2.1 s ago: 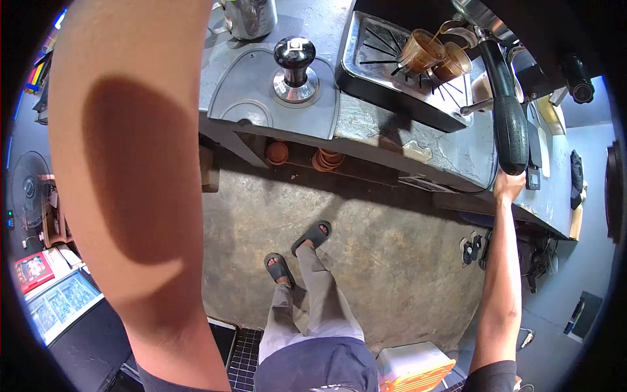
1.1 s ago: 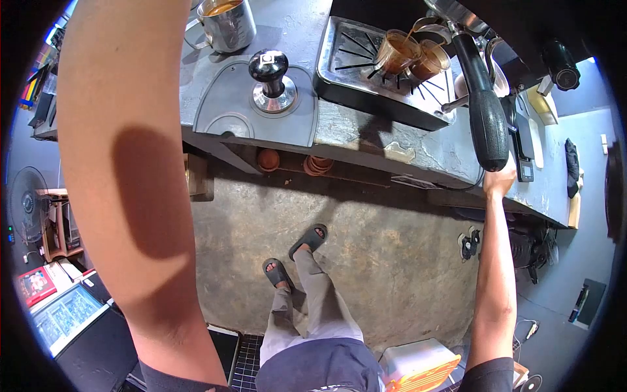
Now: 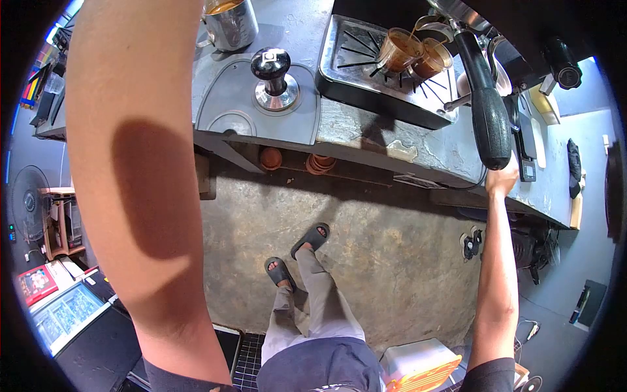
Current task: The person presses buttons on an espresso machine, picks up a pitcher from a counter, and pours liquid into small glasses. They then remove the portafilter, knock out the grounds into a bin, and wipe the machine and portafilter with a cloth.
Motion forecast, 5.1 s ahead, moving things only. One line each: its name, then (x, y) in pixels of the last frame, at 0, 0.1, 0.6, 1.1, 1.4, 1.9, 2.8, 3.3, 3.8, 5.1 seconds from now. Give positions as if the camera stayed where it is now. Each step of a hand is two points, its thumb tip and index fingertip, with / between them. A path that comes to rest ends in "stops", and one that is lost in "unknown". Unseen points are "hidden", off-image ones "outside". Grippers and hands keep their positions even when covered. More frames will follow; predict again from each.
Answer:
small shot glass: (399, 50) (399, 50) (399, 50) (399, 50) (399, 50) (399, 50) (399, 50) (399, 50) hidden (315, 20)
left hand: outside outside outside outside outside (78, 95)/(135, 45) (266, 284)/(270, 275) (377, 114)/(379, 61) (419, 83)/(403, 34) (360, 45)/outside
right hand: (499, 142)/(498, 153) (500, 142)/(499, 154) (499, 143)/(498, 154) (500, 142)/(498, 154) (500, 142)/(498, 154) (503, 149)/(507, 154) (498, 149)/(497, 157) (499, 166)/(500, 165) (487, 105)/(487, 100) (475, 107)/(485, 96)

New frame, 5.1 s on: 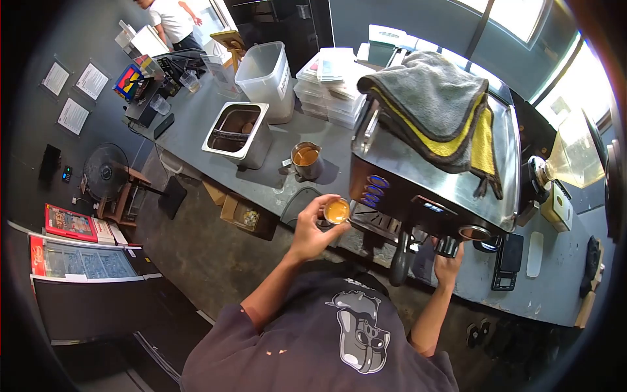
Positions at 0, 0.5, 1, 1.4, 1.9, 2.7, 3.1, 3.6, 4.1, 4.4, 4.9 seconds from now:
small shot glass: (335, 212) (272, 160) (277, 168) (271, 179) (286, 157) (303, 158) (290, 158) (277, 193) (282, 189) stops
small shot glass: hidden hidden (314, 208) (310, 152) (309, 151) (344, 186) (340, 183) (333, 178) stops
left hand: (348, 227)/(338, 197) (276, 171)/(271, 144) (276, 179)/(277, 154) (272, 188)/(267, 164) (287, 164)/(279, 142) (296, 165)/(304, 142) (292, 165)/(287, 140) (276, 198)/(274, 178) (273, 199)/(269, 171) (262, 203)/(260, 192) (284, 230)/(285, 220)
right hand: (437, 241)/(450, 233) (397, 284)/(419, 277) (303, 218)/(330, 200) (306, 162)/(314, 139) (307, 162)/(310, 138) (331, 194)/(352, 175) (330, 192)/(348, 173) (329, 187)/(337, 169) (323, 187)/(335, 165) (353, 252)/(355, 248) (414, 248)/(397, 234)

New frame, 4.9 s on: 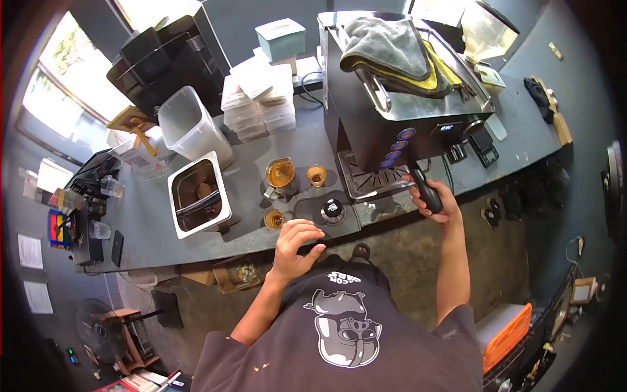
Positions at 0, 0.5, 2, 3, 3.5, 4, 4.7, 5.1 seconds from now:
portafilter with black handle: (422, 186) (412, 188) (421, 216) (445, 222) (426, 241) (325, 263) (185, 203) (180, 198)
left hand: (326, 245)/(321, 236) (437, 151)/(411, 110) (405, 148)/(411, 101) (405, 146)/(410, 105) (407, 194)/(387, 141) (138, 230)/(154, 227) (167, 237)/(172, 243) (168, 238)/(172, 244)
right hand: (428, 176)/(407, 177) (415, 174)/(395, 177) (419, 236)/(407, 230) (440, 242)/(431, 234) (425, 265)/(413, 256) (319, 287)/(314, 273) (200, 226)/(200, 199) (196, 228)/(192, 199)

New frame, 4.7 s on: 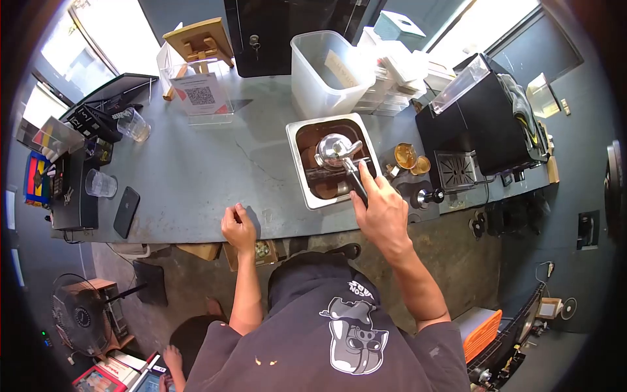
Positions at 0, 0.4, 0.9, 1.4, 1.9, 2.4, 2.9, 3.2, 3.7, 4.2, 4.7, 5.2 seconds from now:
portafilter with black handle: (347, 165) (354, 157) (387, 199) (415, 193) (418, 193) (425, 240) (434, 281) (437, 281) (445, 303) (459, 314) (458, 308) (456, 306)
gray and yellow cloth: (521, 110) (521, 110) (521, 110) (521, 110) (510, 91) (528, 193) (458, 273) (436, 304) (455, 328) (470, 328) (460, 319) (444, 336)
left hand: (238, 204)/(240, 212) (238, 205)/(239, 213) (346, 254)/(341, 255) (409, 205)/(417, 214) (407, 205)/(415, 217) (415, 256)/(421, 234) (424, 292)/(437, 275) (424, 292)/(433, 276) (432, 312)/(444, 302) (445, 327)/(457, 312) (444, 321)/(455, 307) (443, 317)/(455, 304)
right hand: (357, 195)/(366, 164) (359, 197)/(372, 163) (389, 236)/(404, 210) (424, 276)/(436, 243) (503, 93)/(512, 88) (525, 232)/(533, 228) (463, 284)/(472, 272) (459, 300)/(463, 293) (457, 327)/(468, 318) (462, 335)/(470, 328) (461, 328)/(472, 322) (454, 335)/(460, 327)

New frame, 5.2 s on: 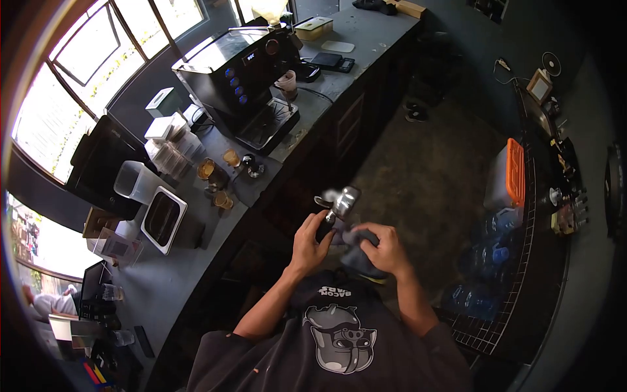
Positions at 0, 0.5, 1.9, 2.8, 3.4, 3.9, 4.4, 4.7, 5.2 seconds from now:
portafilter with black handle: (334, 212) (335, 221) (298, 257) (231, 325) (218, 331) (242, 312) (261, 294) (254, 291) (252, 263)
gray and yellow cloth: (359, 247) (349, 215) (311, 285) (238, 354) (218, 359) (292, 302) outside (262, 83) (274, 278)
left hand: (333, 233)/(327, 212) (339, 251)/(333, 224) (302, 276)/(290, 258) (234, 340)/(226, 325) (223, 344)/(214, 330) (246, 327)/(241, 310) (270, 304)/(260, 290) (263, 297)/(255, 287) (261, 273)/(246, 264)
right hand: (361, 237)/(360, 224) (347, 231)/(348, 208) (310, 264)/(303, 248) (237, 338)/(233, 327) (221, 344)/(217, 335) (305, 279)/(291, 251) outside (252, 53)/(248, 36) (266, 261)/(255, 251)

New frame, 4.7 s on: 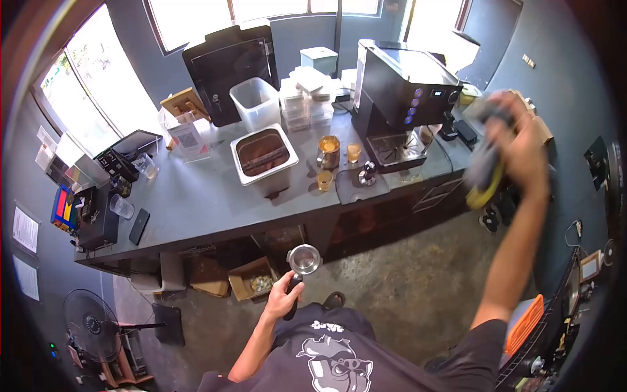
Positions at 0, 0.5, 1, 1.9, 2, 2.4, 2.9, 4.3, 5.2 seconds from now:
portafilter with black handle: (299, 274) (322, 253) (334, 250) (332, 250) (334, 253) (335, 260) (336, 256) (218, 291) (272, 219)
gray and yellow cloth: (487, 152) (338, 281) (371, 263) (383, 259) (372, 261) (363, 284) (356, 264) (201, 209) (195, 195)
left hand: (304, 285)/(301, 272) (323, 267)/(316, 250) (338, 266)/(329, 249) (337, 266)/(328, 250) (338, 270)/(331, 254) (338, 276)/(333, 261) (337, 270)/(329, 253) (224, 293)/(225, 286) (248, 241)/(255, 232)
right hand: (492, 124)/(492, 104) (339, 261)/(337, 247) (370, 257)/(371, 238) (386, 258)/(391, 239) (371, 261)/(371, 242) (364, 269)/(359, 254) (352, 265)/(350, 248) (215, 228)/(212, 205) (275, 233)/(280, 220)

